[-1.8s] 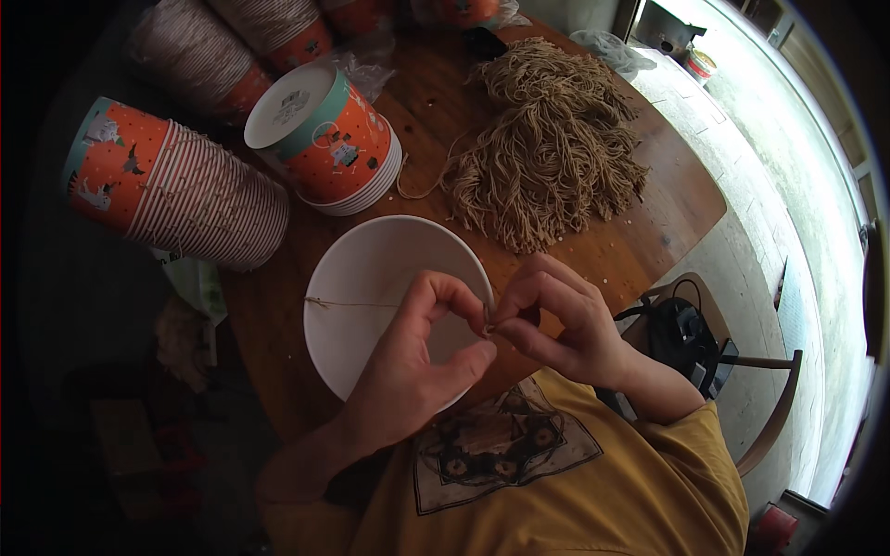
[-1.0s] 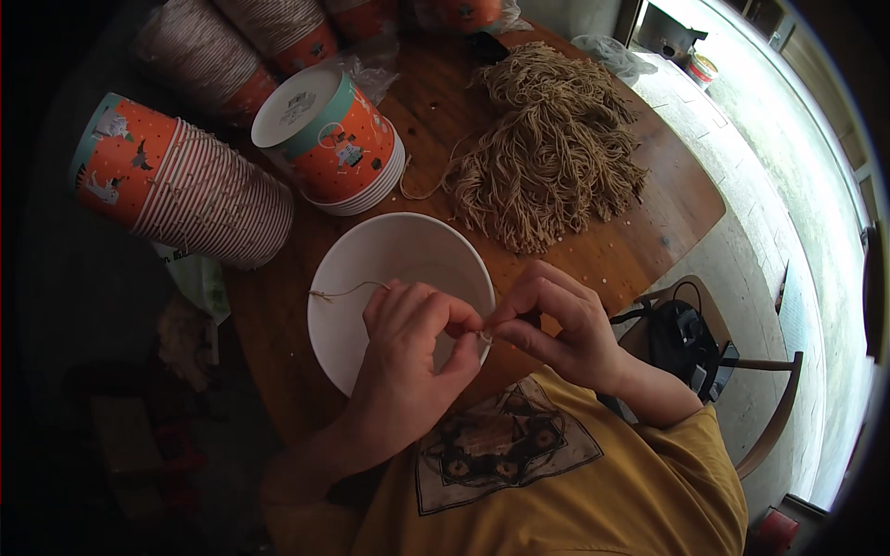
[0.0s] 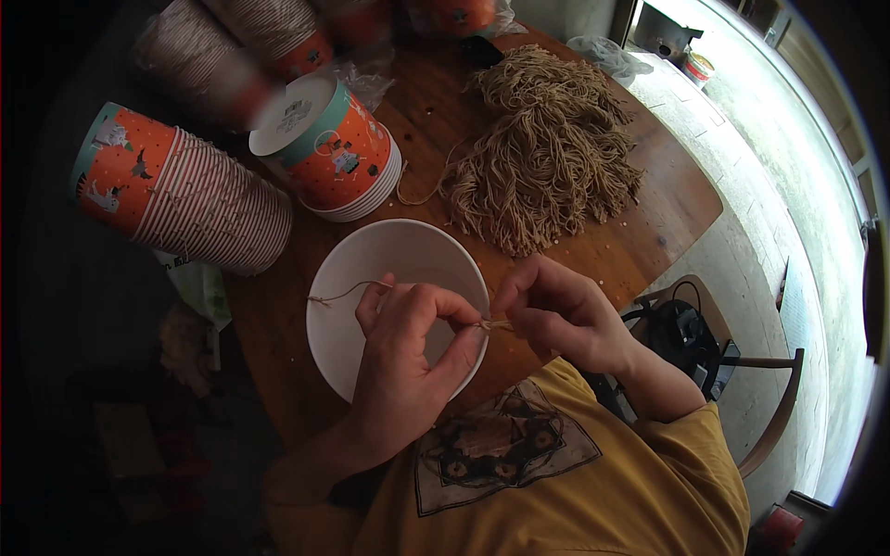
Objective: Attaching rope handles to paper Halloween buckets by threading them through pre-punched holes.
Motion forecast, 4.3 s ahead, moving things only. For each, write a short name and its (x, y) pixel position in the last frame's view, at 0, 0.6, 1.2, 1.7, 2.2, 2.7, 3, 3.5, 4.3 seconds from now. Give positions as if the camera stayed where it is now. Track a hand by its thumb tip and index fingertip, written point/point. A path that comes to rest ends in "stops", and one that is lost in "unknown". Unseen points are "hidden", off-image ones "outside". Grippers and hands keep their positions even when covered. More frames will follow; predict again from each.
orange Halloween paper bucket: (396, 310) (396, 310) (396, 310) (396, 310) (396, 310) (370, 300) (362, 329) (378, 404) (103, 140)
short tan rope handle: (382, 284) (380, 280) (384, 285) (390, 301) (362, 310) (402, 255) (411, 308) hidden hidden
left hand: (473, 335)/(465, 321) (470, 330)/(467, 315) (468, 326)/(462, 310) (460, 329)/(455, 316) (465, 354)/(450, 333) (449, 363)/(437, 337) (473, 357)/(466, 321) (347, 347)/(341, 309) (52, 188)/(73, 155)
right hand: (516, 324)/(504, 310) (511, 327)/(511, 320) (500, 332)/(499, 315) (501, 331)/(506, 320) (520, 310)/(523, 299) (511, 284)/(498, 272) (506, 348)/(473, 340) (439, 212)/(430, 203) (77, 131)/(104, 83)

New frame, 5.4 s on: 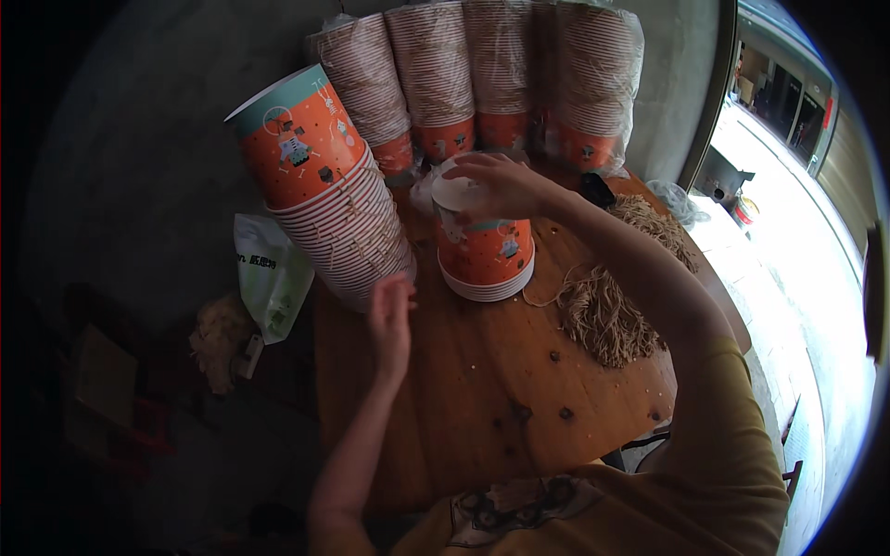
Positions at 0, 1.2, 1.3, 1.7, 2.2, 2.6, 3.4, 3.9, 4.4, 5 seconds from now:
orange Halloween paper bucket: (484, 227) (578, 194) (571, 193) (542, 154) (664, 213) (574, 354) (544, 389) (549, 385) (540, 355) (566, 371)
orange Halloween paper bucket: hidden (491, 237) (490, 238) (475, 228) (498, 230) (451, 321) (471, 305) stops
short tan rope handle: hidden hidden hidden hidden hidden hidden hidden hidden (603, 268) (629, 278)
left hand: (393, 281)/(399, 272) (448, 226)/(455, 221) (460, 216)/(465, 211) (433, 179)/(437, 175) (415, 149)/(433, 147) (446, 347)/(450, 329) (501, 405)/(500, 399) (507, 404)/(503, 396) (575, 407)/(578, 392) (634, 275)/(629, 272)
right hand: (466, 228)/(449, 174) (629, 190)/(614, 147) (623, 192)/(610, 150) (576, 149)/(564, 97) (781, 246)/(759, 165) (669, 344)/(632, 320) (561, 273)/(561, 268) (575, 280)/(577, 276) (618, 257)/(612, 259) (638, 280)/(634, 282)

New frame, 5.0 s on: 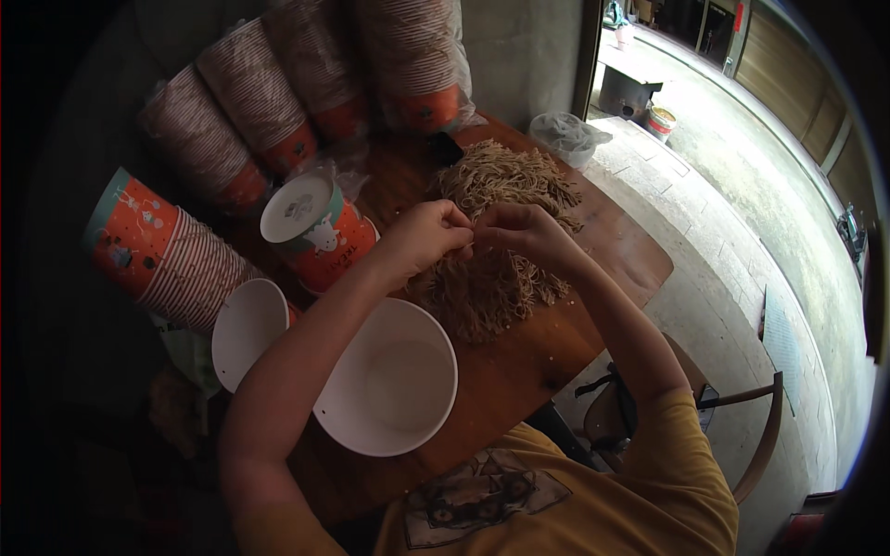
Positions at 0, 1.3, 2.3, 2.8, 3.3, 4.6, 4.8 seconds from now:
orange Halloween paper bucket: (385, 375) (385, 375) (383, 369) (346, 387) (351, 386) (346, 391) (360, 394)
short tan rope handle: (469, 239) (497, 269) (493, 334) (518, 354) (513, 356) (509, 361) (504, 351)
left hand: (471, 235)/(470, 232) (457, 249)/(457, 247) (471, 339)/(433, 322) (389, 420)/(380, 368) (395, 426)/(393, 410) (388, 425)/(385, 395) (409, 401)/(416, 394)
right hand: (480, 238)/(479, 241) (546, 283)/(547, 283) (506, 341)/(508, 334) (424, 391)/(426, 383) (406, 419)/(413, 421) (407, 402)/(416, 393) (437, 391)/(446, 386)

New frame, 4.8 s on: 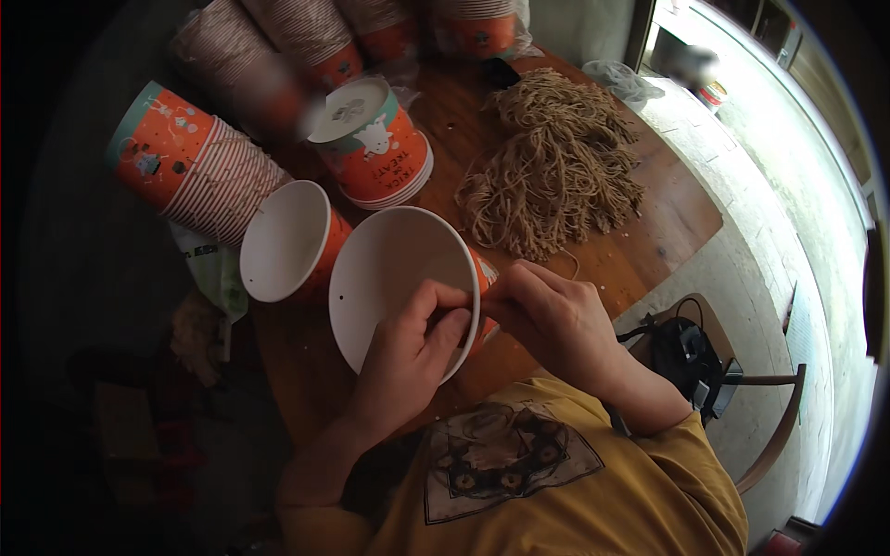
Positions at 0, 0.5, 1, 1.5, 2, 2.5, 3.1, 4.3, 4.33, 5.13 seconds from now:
orange Halloween paper bucket: (412, 293) (427, 287) (445, 278) stops
short tan rope handle: (567, 265) (493, 292) (493, 270) (519, 265) (504, 231) (526, 252) (521, 266) (516, 255) (516, 255) (512, 262)
left hand: (460, 311)/(468, 305) (475, 287)/(472, 290) (471, 265)/(480, 262) (496, 242)/(505, 249) (524, 257)/(532, 263) (524, 253)/(529, 255) (527, 278)/(519, 254) (508, 264)/(512, 242) (506, 263)/(509, 244) (502, 265)/(496, 248)
right hand: (492, 304)/(502, 299) (521, 304)/(520, 288) (512, 290)/(512, 284) (546, 283)/(538, 263) (499, 215)/(492, 208) (538, 284)/(560, 275) (535, 272)/(536, 251) (526, 266)/(537, 252) (525, 267)/(536, 252) (523, 262)/(529, 258)

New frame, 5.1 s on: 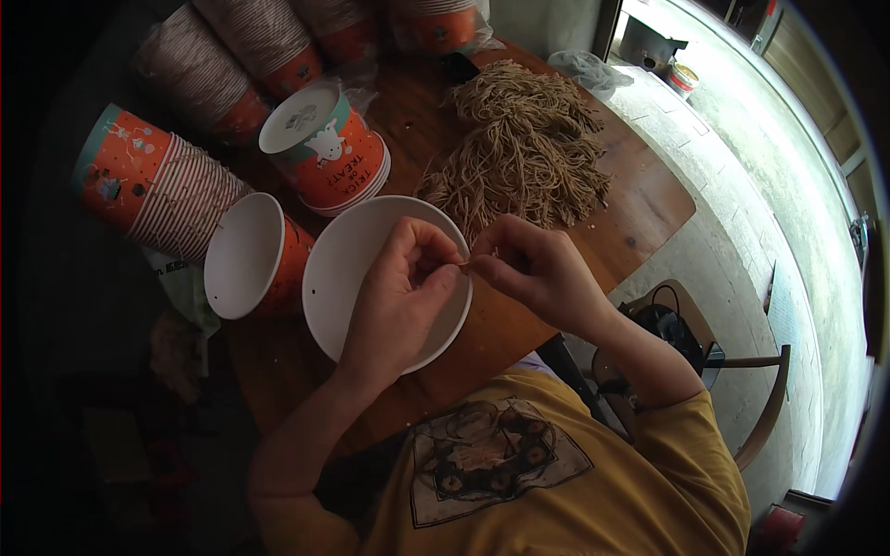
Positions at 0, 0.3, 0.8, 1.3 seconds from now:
left hand: (456, 269)/(448, 252) (461, 263)/(451, 248) (467, 259)/(441, 235) (470, 264)/(447, 236)

